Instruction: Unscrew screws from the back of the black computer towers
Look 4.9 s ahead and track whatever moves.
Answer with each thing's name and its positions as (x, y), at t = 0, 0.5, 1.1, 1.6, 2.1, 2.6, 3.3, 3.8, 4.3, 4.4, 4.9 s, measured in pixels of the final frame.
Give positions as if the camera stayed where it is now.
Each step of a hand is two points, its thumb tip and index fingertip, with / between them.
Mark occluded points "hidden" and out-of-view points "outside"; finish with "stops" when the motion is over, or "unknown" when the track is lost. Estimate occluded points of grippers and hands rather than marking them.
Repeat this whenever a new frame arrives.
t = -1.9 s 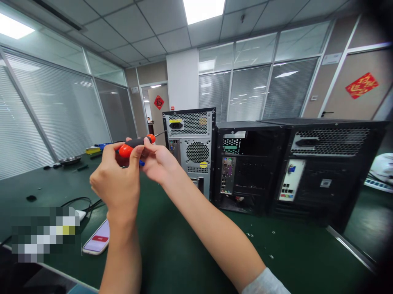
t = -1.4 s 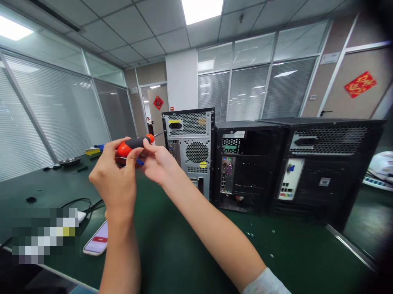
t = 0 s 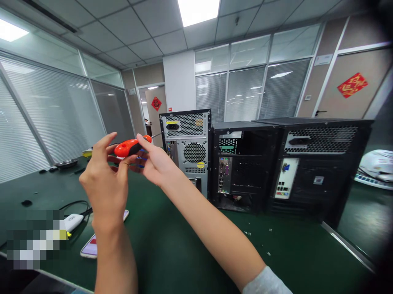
left hand: (131, 155)/(115, 134) (130, 158)/(127, 143) (126, 158)/(130, 139) (141, 154)/(127, 137) (141, 151)/(118, 135) (142, 150)/(122, 136) (138, 148)/(121, 137) (137, 149)/(122, 135) (136, 149)/(122, 134) (135, 149)/(123, 133) (132, 153)/(122, 129)
right hand: (137, 135)/(134, 145) (137, 135)/(137, 146) (140, 136)/(141, 143) (139, 137)/(141, 140) (142, 137)/(139, 136) (143, 138)/(131, 132) (143, 139)/(140, 140) (141, 130)/(138, 140) (137, 133)/(137, 138) (138, 134)/(137, 138) (141, 136)/(141, 137)

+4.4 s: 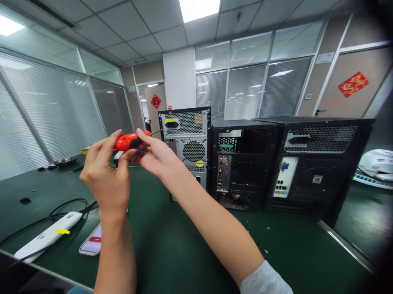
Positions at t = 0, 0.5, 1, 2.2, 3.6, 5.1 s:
left hand: (132, 147)/(120, 130) (129, 150)/(119, 126) (130, 152)/(120, 130) (134, 144)/(117, 140) (127, 148)/(115, 134) (125, 152)/(128, 133)
right hand: (135, 131)/(135, 135) (139, 134)/(139, 134) (139, 136)/(141, 135) (139, 141)/(133, 134) (139, 136)/(136, 138) (138, 133)/(140, 138)

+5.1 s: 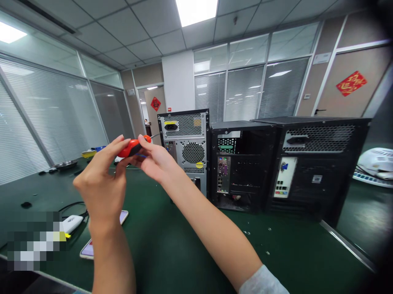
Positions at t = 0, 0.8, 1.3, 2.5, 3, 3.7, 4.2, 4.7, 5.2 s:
left hand: (125, 156)/(127, 138) (131, 150)/(117, 143) (134, 149)/(118, 145) (131, 150)/(119, 137) (128, 153)/(122, 136) (122, 159)/(135, 140) (135, 155)/(126, 138) (135, 147)/(119, 143) (135, 149)/(122, 139)

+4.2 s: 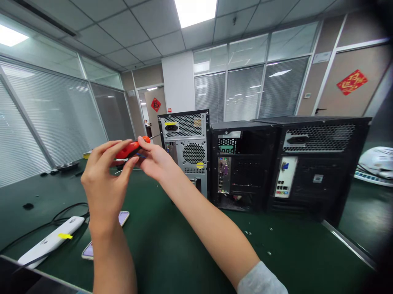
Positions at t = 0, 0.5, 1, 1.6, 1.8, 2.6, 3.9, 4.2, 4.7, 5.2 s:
left hand: (136, 156)/(127, 140) (136, 148)/(120, 144) (136, 150)/(123, 140) (131, 152)/(125, 138) (129, 153)/(124, 138) (134, 151)/(122, 138) (142, 151)/(130, 140) (140, 153)/(132, 140) (140, 153)/(130, 142) (145, 155)/(139, 147)
right hand: (137, 138)/(140, 141) (138, 139)/(143, 142) (140, 141)/(142, 141) (139, 142)/(137, 140) (138, 143)/(139, 139) (140, 137)/(137, 144) (138, 139)/(140, 149) (137, 139)/(139, 148) (141, 140)/(140, 152) (213, 119)/(208, 116)

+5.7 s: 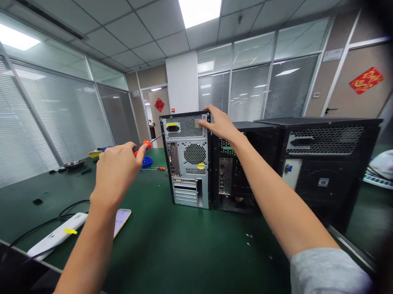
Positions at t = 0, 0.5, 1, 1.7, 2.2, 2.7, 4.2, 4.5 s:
left hand: (146, 147)/(139, 155) (149, 150)/(141, 153) (152, 153)/(145, 155) (143, 150)/(144, 148) (145, 152)/(139, 149) (141, 146)/(132, 146) (151, 150)/(141, 151) (150, 150)/(144, 152)

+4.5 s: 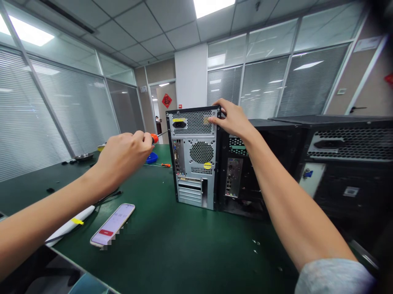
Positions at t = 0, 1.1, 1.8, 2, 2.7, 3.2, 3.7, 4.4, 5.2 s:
red and black screwdriver: (147, 141) (145, 142) (146, 141) (144, 141) (130, 168) (202, 211) (271, 249) (285, 261) (270, 238)
left hand: (153, 146)/(147, 148) (146, 146)/(149, 146) (148, 143)/(148, 146) (141, 140)/(145, 143) (134, 172)/(131, 165) (206, 223)/(202, 208) (242, 246)/(245, 242) (256, 249)/(255, 245) (194, 198)/(193, 193)
right hand: (210, 120)/(210, 109) (209, 119)/(210, 109) (210, 119)/(211, 109) (210, 119)/(211, 109) (217, 128)/(218, 115) (204, 210)/(201, 210) (269, 239)/(262, 232) (278, 266)/(273, 251) (263, 242)/(257, 224)

